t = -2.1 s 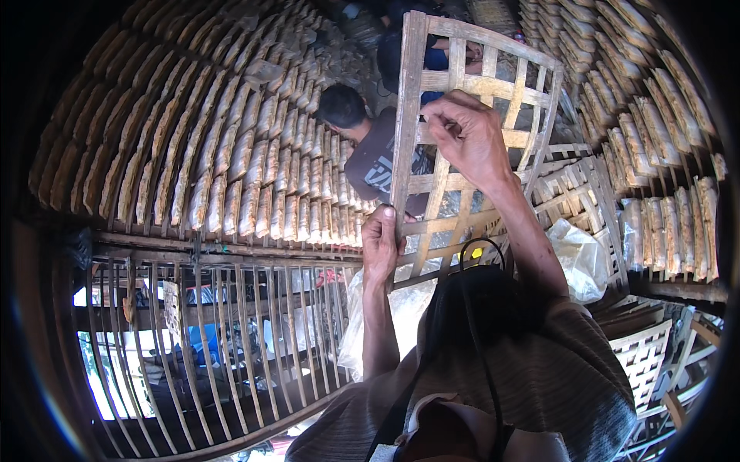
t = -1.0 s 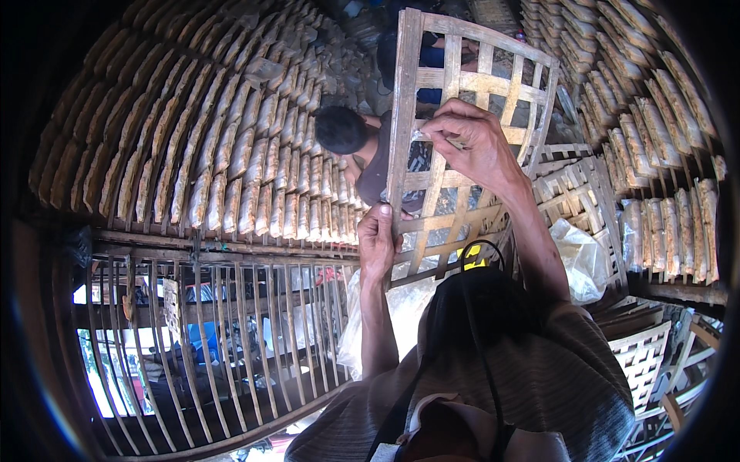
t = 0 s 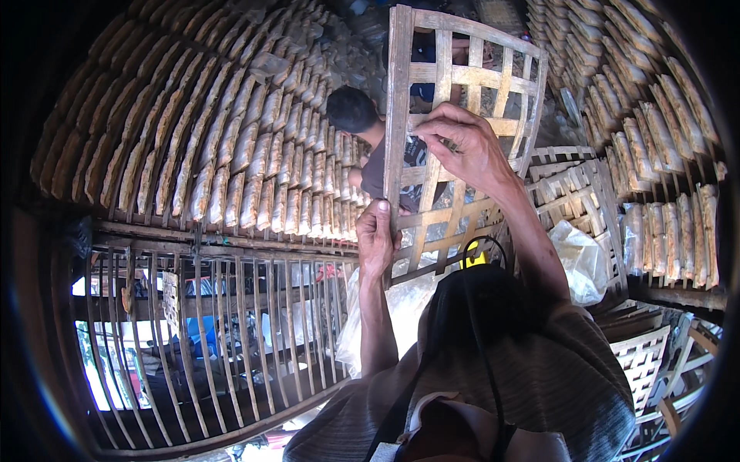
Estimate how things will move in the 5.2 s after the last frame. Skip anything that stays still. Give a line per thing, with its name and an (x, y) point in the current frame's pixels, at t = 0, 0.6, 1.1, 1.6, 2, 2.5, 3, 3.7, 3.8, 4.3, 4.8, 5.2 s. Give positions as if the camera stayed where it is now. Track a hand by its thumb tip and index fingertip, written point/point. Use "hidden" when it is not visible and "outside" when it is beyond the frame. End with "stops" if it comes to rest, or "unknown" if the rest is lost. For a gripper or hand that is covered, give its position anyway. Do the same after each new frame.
right hand: (426, 142)/(418, 133) (420, 161)/(414, 152) (419, 166)/(410, 157) (418, 167)/(409, 157) (422, 169)/(411, 159) (429, 148)/(421, 138) (423, 162)/(416, 154) (412, 184)/(406, 175) stops

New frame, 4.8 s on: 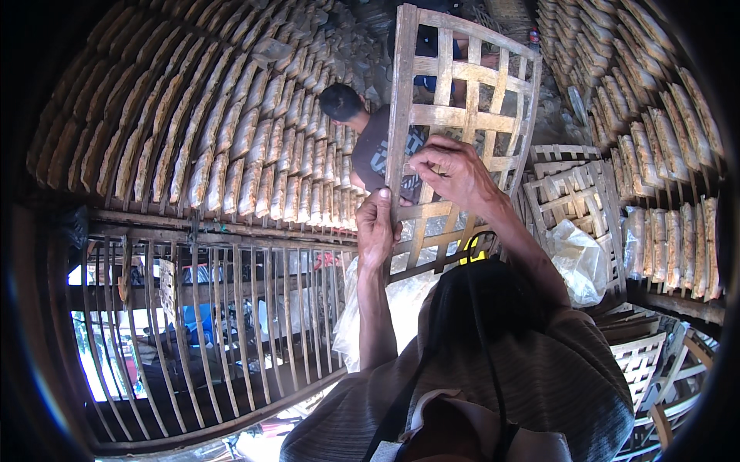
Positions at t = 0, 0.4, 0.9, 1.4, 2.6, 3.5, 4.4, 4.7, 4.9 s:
woven bamboo lattice tray: (458, 139) (458, 139) (456, 139) (455, 138) (470, 111) (484, 111) (503, 113) stops
left hand: (383, 190)/(404, 205) (382, 189)/(403, 204) (381, 191)/(403, 206) (381, 190)/(403, 205) (393, 164)/(409, 169) (404, 181)/(396, 194) (407, 177)/(409, 194) stops
right hand: (419, 174)/(415, 166) (418, 176)/(413, 169) (415, 177)/(412, 171) (415, 174)/(410, 165) (545, 132)/(544, 134) (521, 115)/(522, 112) (449, 121)/(448, 110) (447, 128)/(444, 118) (448, 127)/(445, 118)

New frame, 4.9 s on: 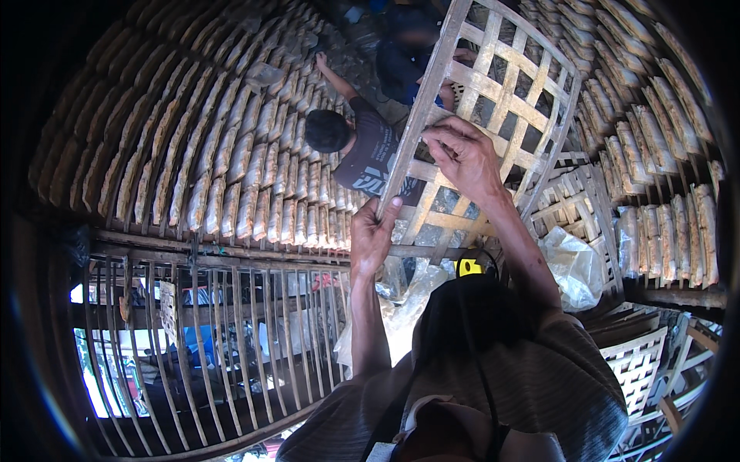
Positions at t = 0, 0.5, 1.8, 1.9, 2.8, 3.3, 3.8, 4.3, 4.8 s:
woven bamboo lattice tray: (483, 129) (483, 130) (472, 131) (472, 131) (471, 136) (469, 138) (468, 139) stops
left hand: (397, 200)/(400, 211) (398, 201)/(400, 207) (392, 200)/(396, 213) (391, 199)/(395, 216) (385, 197)/(390, 214) stops
right hand: (430, 146)/(428, 138) (433, 154)/(428, 145) (431, 167)/(429, 159) (424, 165)/(422, 156) (419, 176)/(412, 169) (418, 168)/(418, 164) (418, 169)/(416, 165) (414, 177)/(411, 171) (411, 190)/(405, 184)

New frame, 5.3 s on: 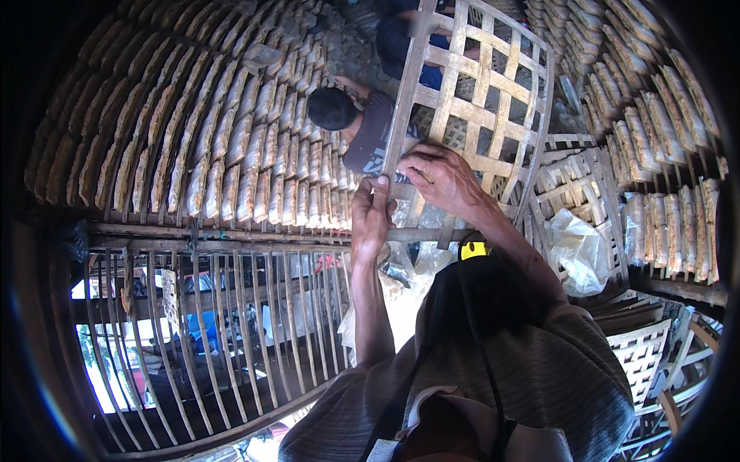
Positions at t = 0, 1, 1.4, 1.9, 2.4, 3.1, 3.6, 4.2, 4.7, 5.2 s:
woven bamboo lattice tray: (467, 117) (473, 127) (475, 122) (463, 116) (464, 117) (461, 117) (459, 117) (448, 120) (441, 122) (448, 116)
left hand: (382, 176)/(390, 187) (385, 184)/(390, 193) (384, 179)/(389, 187) (380, 174)/(387, 187) (381, 176)/(387, 187) (380, 178)/(386, 190) (377, 178)/(384, 191) (374, 180)/(380, 193) (359, 183)/(365, 198) (361, 184)/(369, 185)
right hand: (411, 174)/(408, 170) (407, 191)/(412, 186) (412, 184)/(414, 180) (410, 184)/(410, 177) (406, 182)/(410, 174) (405, 180)/(410, 172) (415, 164)/(418, 158) (458, 154)/(449, 149) (527, 161)/(522, 155) (528, 136)/(521, 136)

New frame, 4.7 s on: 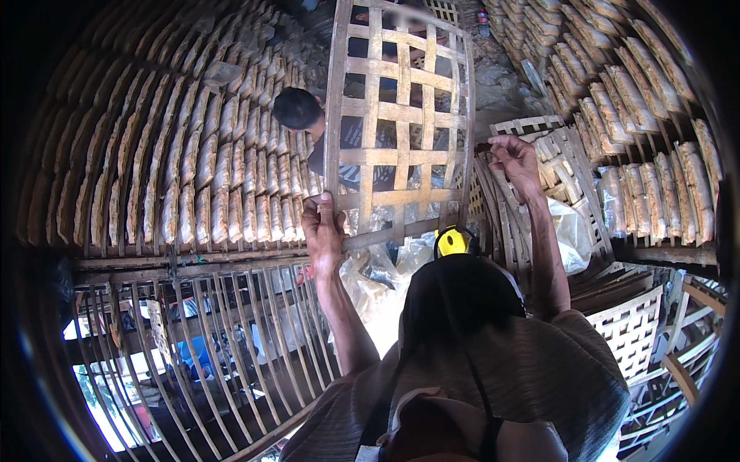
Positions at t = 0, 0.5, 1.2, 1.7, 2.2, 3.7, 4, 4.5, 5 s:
woven bamboo lattice tray: (399, 121) (407, 114) (426, 119) (394, 151) (401, 161) (392, 211) (392, 212) (385, 198) (387, 134)
left hand: (324, 193)/(331, 207) (325, 193)/(334, 194) (304, 177)/(331, 166) (305, 175)/(317, 172) (313, 179)/(331, 186) (318, 197)/(334, 214) (318, 199)/(333, 221) (271, 233)/(291, 241) (260, 251)/(284, 244)
right hand: (493, 149)/(487, 144) (492, 124)/(485, 125) (495, 143)/(488, 144) (410, 145)/(405, 138) (359, 161)/(365, 154) (397, 160)/(393, 154) (397, 164)/(395, 157) (465, 132)/(464, 126) (469, 132)/(459, 129)

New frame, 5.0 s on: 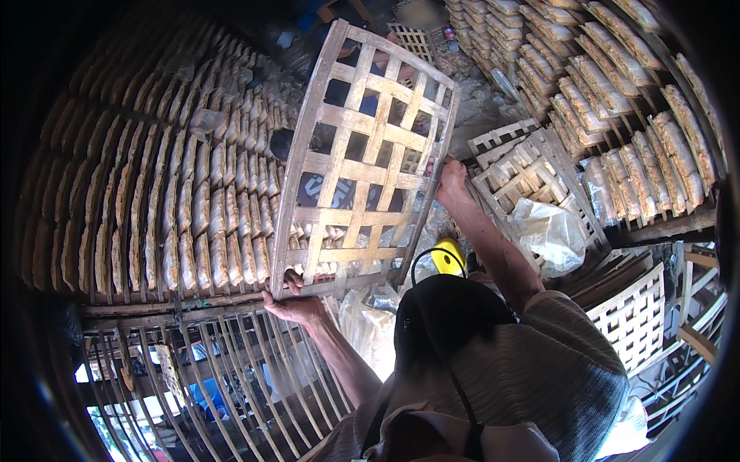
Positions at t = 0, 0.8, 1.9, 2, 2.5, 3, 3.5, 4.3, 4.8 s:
woven bamboo lattice tray: (364, 167) (369, 172) (345, 173) (348, 173) (355, 177) (354, 181) (361, 181) (355, 182) (345, 183)
left hand: (259, 293)/(281, 285) (302, 215)/(322, 222) (279, 256)/(300, 261) (279, 254)/(301, 261) (286, 255)/(306, 265) (288, 254)/(308, 269) (294, 250)/(314, 263) (290, 251)/(310, 269) (282, 255)/(304, 267)
right hand: (444, 153)/(434, 151) (452, 133)/(451, 136) (440, 120)/(438, 113) (442, 116)/(441, 110) (444, 114)/(442, 106) (439, 127)/(436, 118) (439, 137)/(437, 134) (437, 141)/(431, 132) (428, 147)/(427, 145)

